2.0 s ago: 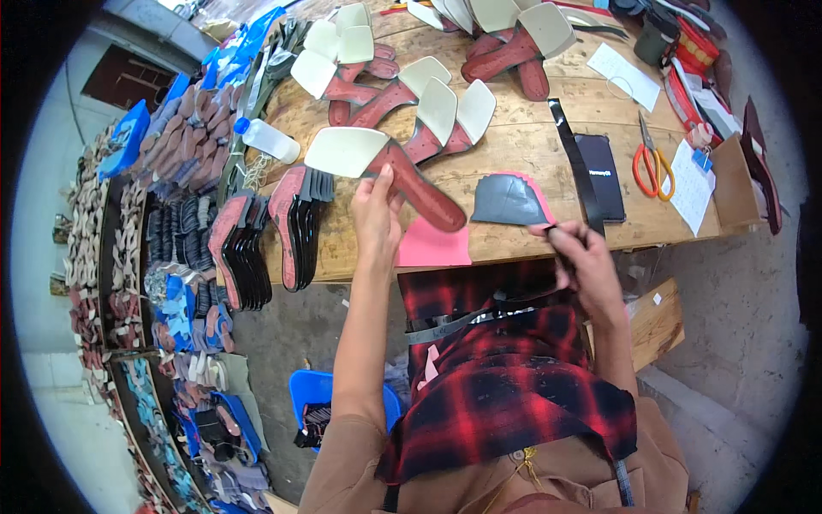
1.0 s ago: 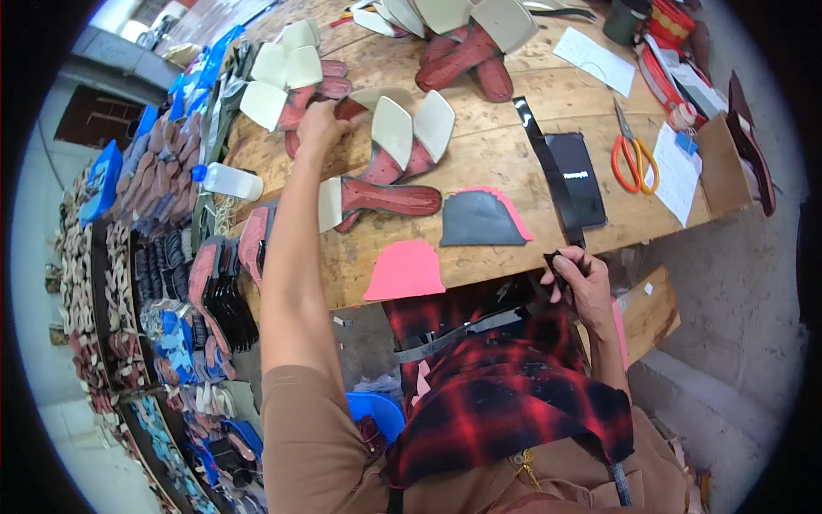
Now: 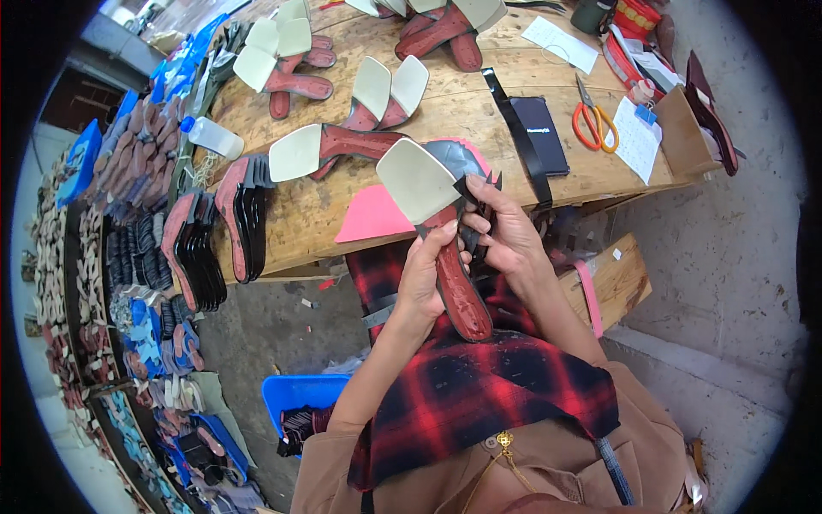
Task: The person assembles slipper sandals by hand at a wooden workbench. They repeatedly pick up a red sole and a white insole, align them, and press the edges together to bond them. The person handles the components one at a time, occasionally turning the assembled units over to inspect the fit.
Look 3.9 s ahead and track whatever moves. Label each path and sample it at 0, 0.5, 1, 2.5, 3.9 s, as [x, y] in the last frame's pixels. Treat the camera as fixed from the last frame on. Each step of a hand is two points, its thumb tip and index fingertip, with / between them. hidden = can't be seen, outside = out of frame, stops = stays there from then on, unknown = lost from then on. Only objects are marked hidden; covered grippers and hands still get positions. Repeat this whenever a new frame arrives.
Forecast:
red sole with white toe pad: [439, 231] [442, 227] [488, 218] [480, 285] [475, 284]
black edging strip: [470, 225] [474, 223] [517, 201] [505, 251] [514, 210]
small black thread snips: [492, 195] [499, 197] hidden [530, 297] hidden
left hand: [448, 223]/[454, 224] [454, 222]/[457, 222] [456, 228]/[434, 163] [457, 346]/[466, 284] [486, 296]/[479, 260]
right hand: [475, 178]/[473, 186] [475, 182]/[473, 185] [502, 166]/[503, 182] [522, 254]/[514, 259] [527, 206]/[507, 215]

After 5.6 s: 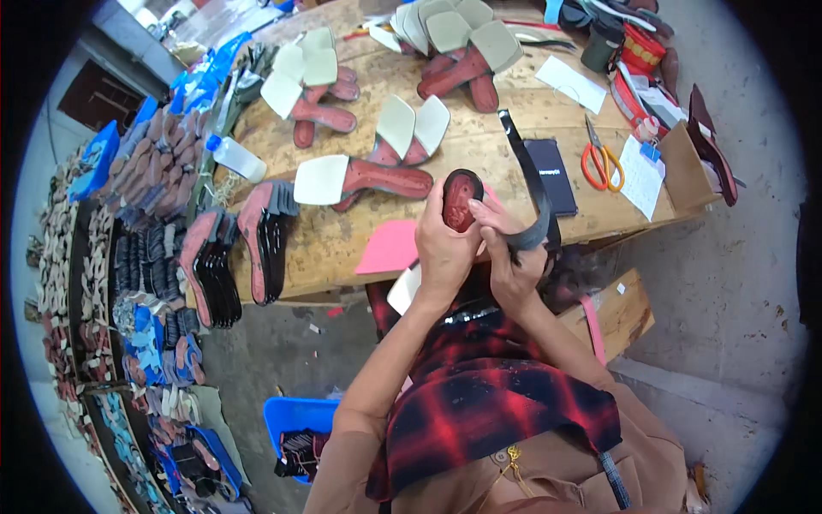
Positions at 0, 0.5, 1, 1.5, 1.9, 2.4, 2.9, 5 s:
red sole with white toe pad: [452, 225] [459, 283] [478, 270] [467, 244] [502, 303] [493, 301] [480, 292] [429, 245]
black edging strip: [527, 234] [512, 259] [492, 288] [481, 291] [502, 324] [493, 325] [474, 304] [450, 243]
left hand: [487, 214]/[450, 179] [447, 199]/[434, 178] [438, 221]/[459, 217] [505, 317]/[496, 265] [494, 332]/[490, 282] [488, 322]/[489, 271] [480, 301]/[471, 254] [415, 231]/[438, 257]
right hand: [491, 227]/[482, 209] [483, 260]/[473, 245] [457, 319]/[513, 231] [518, 250]/[501, 234] [511, 255]/[507, 261] [509, 281]/[517, 266] [486, 300]/[496, 261] [456, 275]/[464, 290]

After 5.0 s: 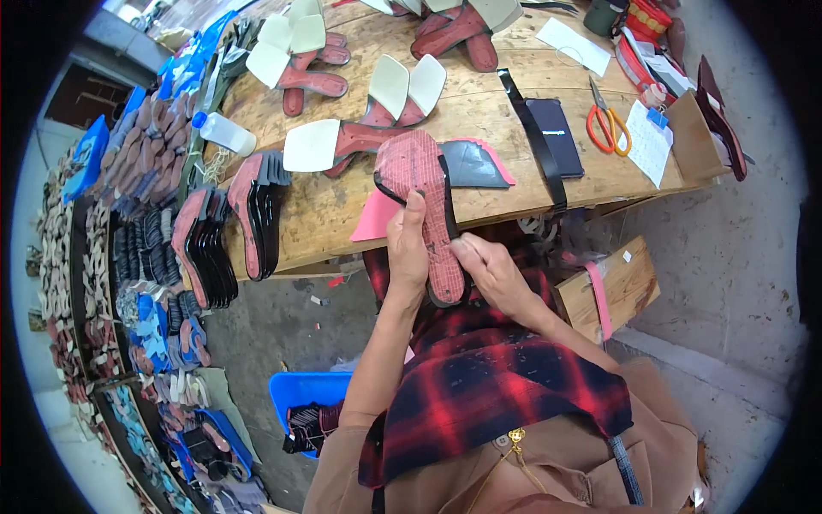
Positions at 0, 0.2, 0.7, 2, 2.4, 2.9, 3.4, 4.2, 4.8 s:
red sole with white toe pad: [425, 208] [424, 197] [409, 227] [478, 242] [489, 227] [438, 223] [458, 257] [458, 254] [457, 246]
black edging strip: [448, 206] [447, 197] [424, 213] [413, 235] [408, 239] [417, 225] [416, 266] [421, 255] [426, 246]
black toe cover piece: [471, 164] [471, 164] [471, 164] [459, 165] [477, 123] [471, 211] [451, 187] [458, 205] [463, 203]
left hand: [410, 193]/[435, 221] [411, 194]/[438, 205] [376, 201]/[425, 181] [499, 268]/[490, 245] [491, 248]/[482, 223] [462, 222]/[459, 211] [446, 268]/[450, 251] [454, 261]/[461, 253] [464, 265]/[439, 229]
right hand: [455, 239]/[465, 255] [470, 241]/[464, 259] [461, 232]/[459, 253] [470, 166]/[471, 160] [498, 112]/[495, 112] [512, 200]/[516, 182] [497, 196]/[483, 198] [495, 204]/[482, 218] [493, 203]/[487, 220]

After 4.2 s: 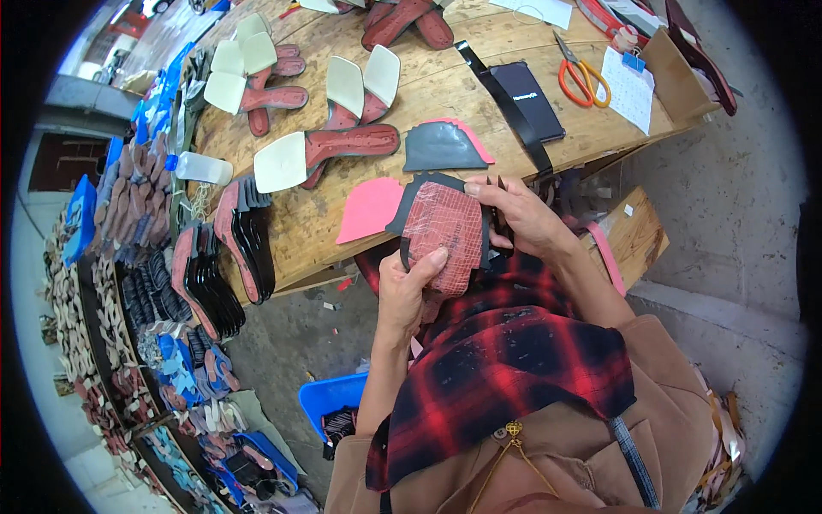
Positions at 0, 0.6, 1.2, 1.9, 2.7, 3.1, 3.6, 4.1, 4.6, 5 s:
red sole with white toe pad: [443, 244] [443, 234] [214, 219] [221, 220] stops
red sole with white toe pad: [253, 98] [253, 98] [253, 98] [253, 98] [255, 99] [270, 69] [279, 281] [291, 349] [321, 329] [385, 242]
red sole with white toe pad: [257, 80] [257, 80] [257, 80] [257, 80] [259, 78] [313, 37] [464, 174] [317, 164] [334, 198] [322, 207]
black edging strip: [406, 252] [412, 240] [220, 250] hidden hidden hidden hidden hidden hidden hidden
black edging strip: [506, 105] [506, 105] [513, 105] [538, 179] [503, 177] [532, 81] [508, 187] [346, 190] [339, 232] [348, 262]
black toe cover piece: [434, 193] [442, 189] [232, 191] [245, 192] stops
small black thread snips: [496, 203] [495, 194] hidden hidden hidden hidden [554, 121] [348, 99] [385, 141] [423, 187]
left hand: [440, 252]/[447, 242] [454, 252]/[424, 219] [255, 240]/[223, 244] [265, 123]/[248, 120] [219, 83]/[219, 84] [247, 33]/[245, 29] [195, 284]/[190, 262] [236, 358]/[230, 342] [261, 322]/[256, 310] [304, 209]/[308, 191]
right hand: [472, 185]/[462, 202] [472, 183]/[470, 202] [464, 55]/[474, 42] [531, 117]/[531, 131] [510, 166]/[504, 170] [501, 94]/[498, 76] [513, 106]/[509, 115] [313, 101]/[324, 111] [315, 137]/[319, 141] [385, 186]/[388, 184]

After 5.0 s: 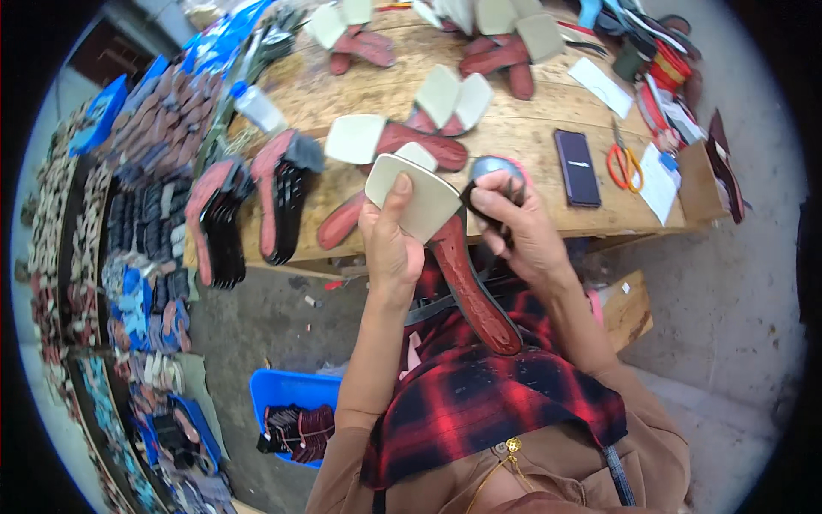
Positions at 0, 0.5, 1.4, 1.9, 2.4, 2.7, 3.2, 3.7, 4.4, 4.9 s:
red sole with white toe pad: [447, 242] [497, 238] [484, 278] [491, 223] [524, 289] [522, 308] [541, 267] [529, 314] [528, 298] [524, 307]
black edging strip: [478, 231] [529, 219] [441, 312] [488, 293] [540, 273] [548, 272] [548, 240] [543, 258] [572, 223] [553, 215]
small black thread snips: [511, 203] [554, 210] hidden hidden hidden [585, 262] [570, 263] [567, 244] hidden hidden
left hand: [395, 182]/[395, 169] [482, 171]/[466, 162] [465, 296]/[499, 228] [501, 203]/[512, 256] [505, 339]/[504, 264] [495, 348]/[512, 286] [543, 314]/[545, 271] [535, 347]/[548, 295] [531, 306]/[524, 280] [499, 304]/[486, 306]
right hand: [481, 190]/[479, 190] [535, 186]/[533, 193] [547, 220]/[539, 220] [526, 297]/[512, 326] [563, 261]/[559, 258] [574, 252]/[556, 254] [583, 230]/[551, 241] [554, 229]/[534, 240] [589, 220]/[572, 230] [590, 218]/[569, 238]

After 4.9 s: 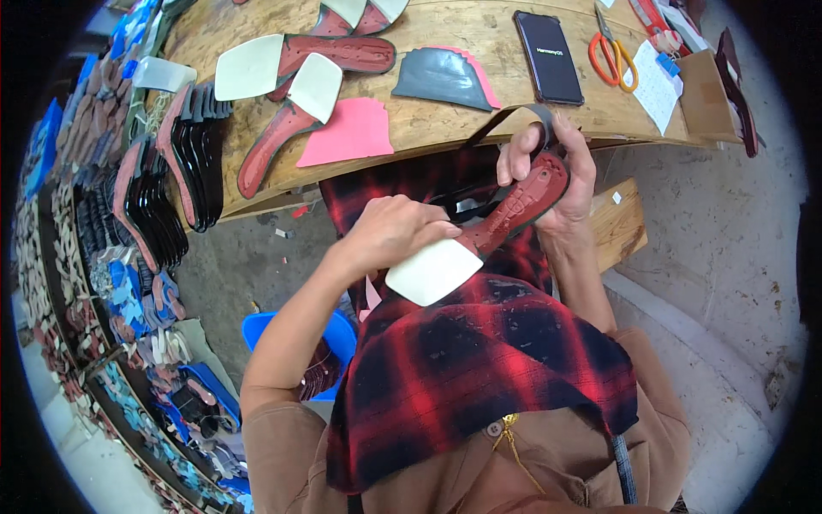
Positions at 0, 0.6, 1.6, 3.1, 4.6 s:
red sole with white toe pad: [485, 234] [444, 168] [454, 81] [505, 189] [486, 237]
black edging strip: [514, 116] [514, 74] [544, 84] [555, 136] [477, 260]
left hand: [454, 231]/[441, 232] [519, 205]/[472, 93] [502, 80]/[450, 27] [519, 259]/[498, 171] [480, 279]/[507, 210]
right hand: [568, 120]/[536, 148] [522, 62]/[478, 59] [518, 78]/[503, 60] [543, 196]/[526, 151] [536, 228]/[521, 218]

